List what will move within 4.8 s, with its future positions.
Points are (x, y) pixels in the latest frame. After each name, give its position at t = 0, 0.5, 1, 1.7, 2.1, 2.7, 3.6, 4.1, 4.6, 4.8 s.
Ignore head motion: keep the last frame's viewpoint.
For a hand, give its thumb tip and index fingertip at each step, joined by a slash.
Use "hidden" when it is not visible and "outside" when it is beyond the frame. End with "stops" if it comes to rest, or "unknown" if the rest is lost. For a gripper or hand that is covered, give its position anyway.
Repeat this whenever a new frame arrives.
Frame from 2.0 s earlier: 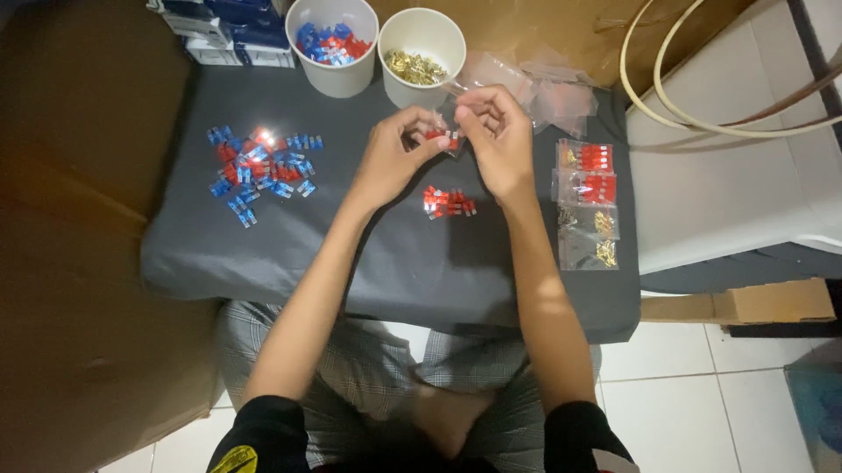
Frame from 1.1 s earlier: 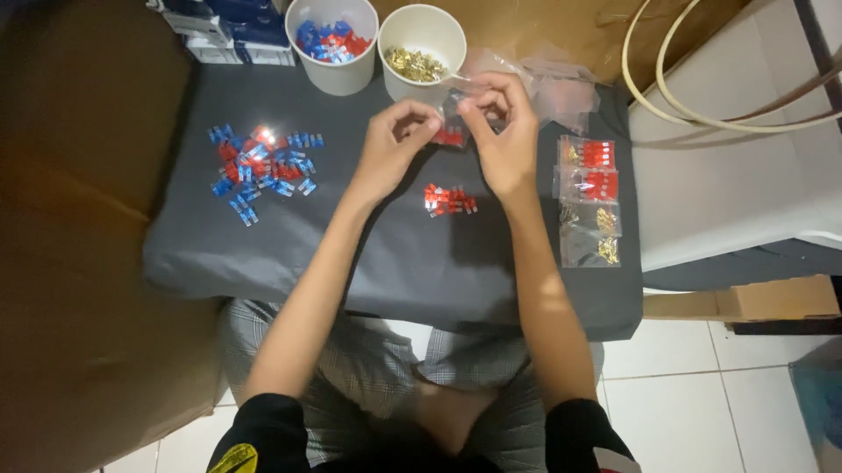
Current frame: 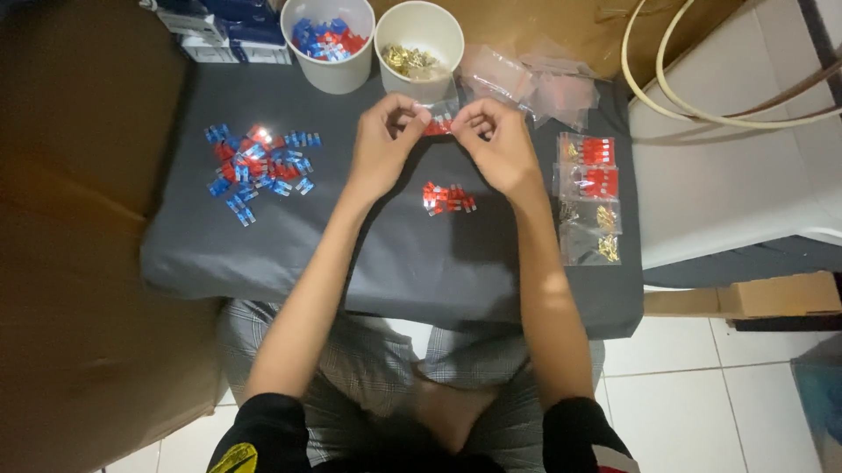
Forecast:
small clear zip bag with red fuses: (435, 108) (442, 111) (449, 113) (424, 125) (422, 127) (419, 125) (418, 132) (401, 118) stops
left hand: (425, 115)/(425, 116) (429, 115)/(428, 113) (434, 122)/(432, 119) (392, 81)/(453, 93) (397, 84)/(453, 93) (395, 90)/(449, 97) (406, 97)/(452, 111) (372, 79)/(428, 88) (365, 78)/(424, 87) (364, 77)/(424, 84)
right hand: (452, 127)/(452, 122) (450, 143)/(452, 123) (446, 135)/(452, 116) (437, 125)/(463, 73) (433, 127)/(456, 72) (436, 122)/(457, 69) (468, 104)/(455, 89) (448, 201)/(447, 185) (447, 201)/(445, 192) (438, 193)/(443, 184)

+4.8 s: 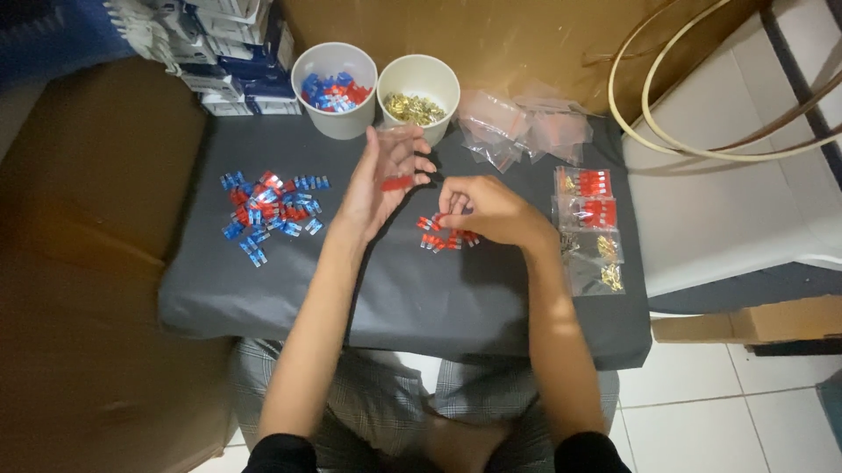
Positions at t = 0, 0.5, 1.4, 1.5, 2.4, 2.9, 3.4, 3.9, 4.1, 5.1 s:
small clear zip bag with red fuses: (399, 159) (409, 165) (421, 180) (421, 181) (413, 159) (424, 140) (428, 140) (435, 150) (419, 170) (398, 162)
red blade fuse: (446, 219) (467, 139) hidden hidden hidden hidden hidden hidden hidden hidden
left hand: (367, 127)/(423, 130) (391, 135)/(438, 139) (417, 155)/(455, 161) (417, 154)/(455, 161) (374, 135)/(435, 127) (432, 155)/(429, 160) (431, 157)/(432, 158) (424, 147)/(430, 145) (388, 138)/(446, 142) (367, 130)/(421, 131)
right hand: (440, 229)/(445, 220) (469, 140)/(475, 134) (442, 161)/(435, 159) (450, 157)/(437, 154) (422, 189)/(422, 187) (434, 170)/(441, 159) (436, 173)/(443, 163) (439, 164)/(435, 163) (426, 185)/(419, 185) (439, 235)/(444, 215)

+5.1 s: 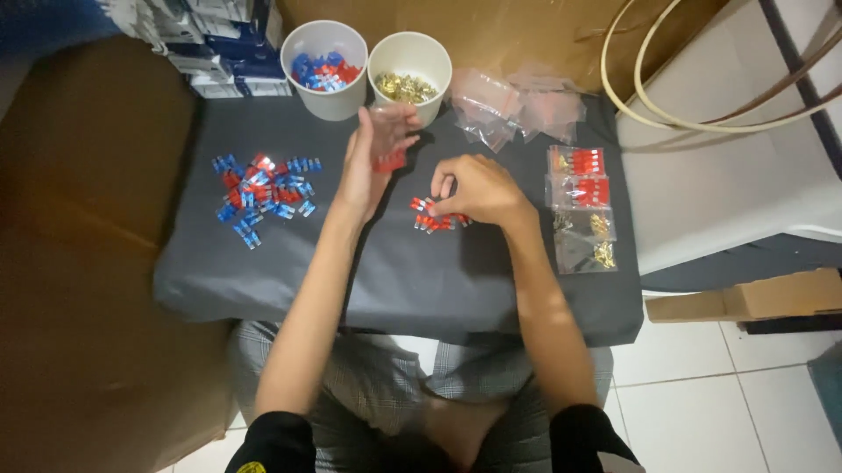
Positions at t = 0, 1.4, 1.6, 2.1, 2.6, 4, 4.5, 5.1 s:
small clear zip bag with red fuses: (389, 141) (412, 159) (413, 162) (416, 162) (417, 161) (431, 169) (428, 167) (428, 156)
red blade fuse: (430, 206) (429, 134) (427, 137) (424, 146) (423, 147) hidden hidden hidden
left hand: (357, 108)/(412, 108) (404, 126)/(442, 147) (408, 131)/(445, 151) (411, 131)/(448, 145) (418, 124)/(438, 130) (441, 155)/(442, 161) (442, 160)/(438, 162) (433, 149)/(436, 150)
right hand: (433, 215)/(437, 196) (436, 133)/(433, 128) (433, 138)/(429, 132) (429, 143)/(424, 156) (414, 160)/(423, 153) (430, 142)/(434, 144) (427, 153)/(432, 149) (436, 145)/(440, 147)

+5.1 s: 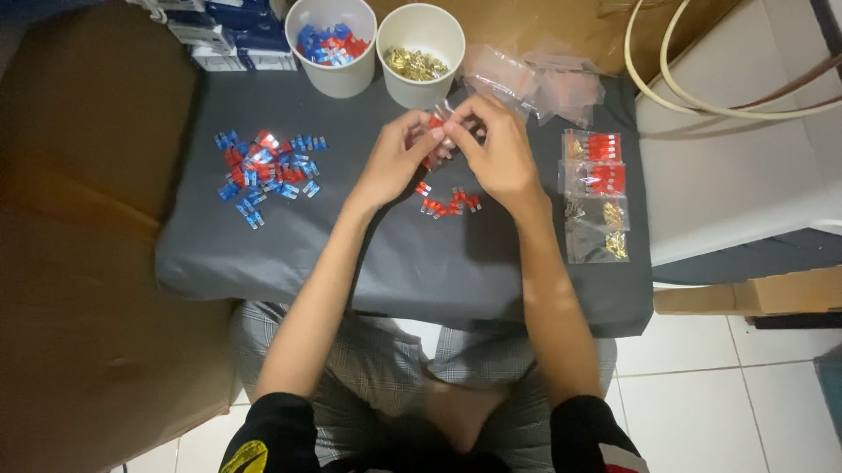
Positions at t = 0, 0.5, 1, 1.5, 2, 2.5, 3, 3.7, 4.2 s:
small clear zip bag with red fuses: (438, 137) (441, 134) (452, 127) (447, 132) (451, 126) (450, 121) (443, 123) (443, 115) (442, 115)
left hand: (443, 130)/(447, 130) (445, 130)/(450, 129) (443, 137)/(442, 125) (439, 131)/(446, 122) (443, 133)/(438, 123) (445, 133)/(439, 119) (438, 121)/(439, 114) (440, 120)/(433, 119) (445, 117)/(444, 104)
right hand: (446, 125)/(451, 127) (442, 126)/(448, 116) (462, 113)/(465, 114) (455, 120)/(451, 113) (449, 130)/(468, 103) (455, 116)/(457, 107) (443, 127)/(450, 114) (451, 112)/(459, 101) (451, 117)/(456, 108)

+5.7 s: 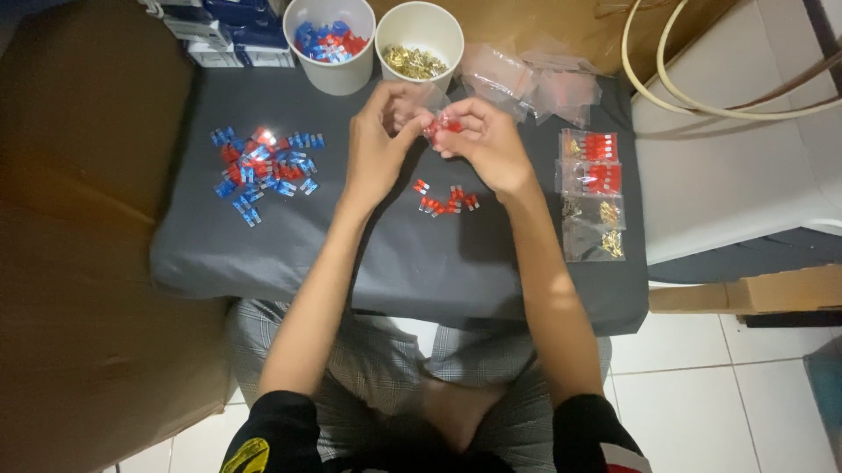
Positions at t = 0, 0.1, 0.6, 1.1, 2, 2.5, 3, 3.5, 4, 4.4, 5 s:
left hand: (429, 116)/(420, 96) (427, 114)/(422, 93) (436, 121)/(437, 119) (442, 127)/(441, 122) (433, 118)/(423, 103) (430, 116)/(423, 109) (431, 122)/(427, 114) (433, 124)/(433, 108) (427, 116)/(430, 98) (425, 116)/(425, 107) (425, 111)/(419, 99)
right hand: (434, 136)/(441, 121) (443, 125)/(440, 118) (445, 130)/(456, 109) (443, 126)/(449, 114) (441, 118)/(442, 105) (442, 115)/(436, 106) (448, 118)/(446, 119) (442, 117)/(441, 117) (442, 118)/(435, 100) (445, 121)/(446, 115) (447, 122)/(450, 105)

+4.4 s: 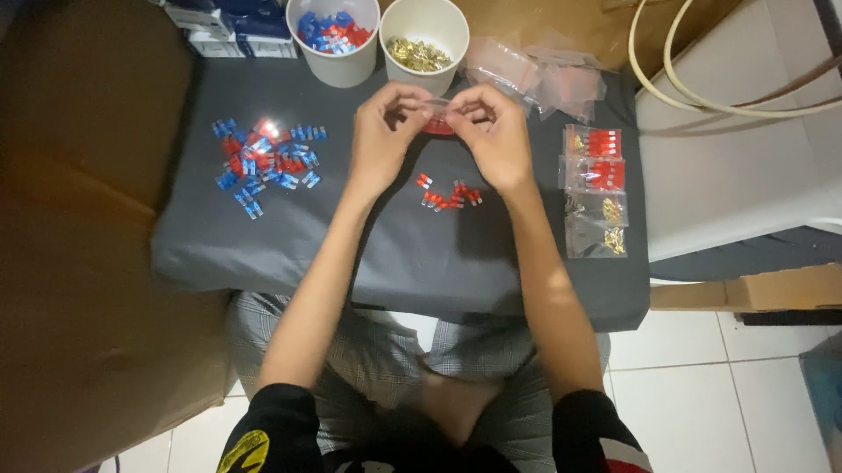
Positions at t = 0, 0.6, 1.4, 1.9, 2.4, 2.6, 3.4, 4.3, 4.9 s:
small clear zip bag with red fuses: (438, 114) (440, 108) (419, 122) (428, 138) (403, 117) (403, 117) (420, 130) (426, 136) (434, 123)
red blade fuse: (425, 180) (425, 180) (425, 180) (425, 180) (425, 180) (424, 181) (463, 91) hidden hidden
left hand: (430, 109)/(431, 100) (430, 105)/(424, 92) (394, 85)/(447, 106) (424, 100)/(460, 134) (368, 76)/(432, 95) (369, 77)/(434, 96) (414, 96)/(463, 121) (427, 105)/(466, 129) (436, 110)/(459, 97)
right hand: (450, 115)/(451, 109) (452, 116)/(455, 99) (441, 115)/(452, 94) (448, 108)/(446, 120) (430, 176)/(423, 167) (426, 187)/(417, 179) (471, 92)/(473, 89) (426, 141)/(433, 98) (442, 113)/(459, 70)

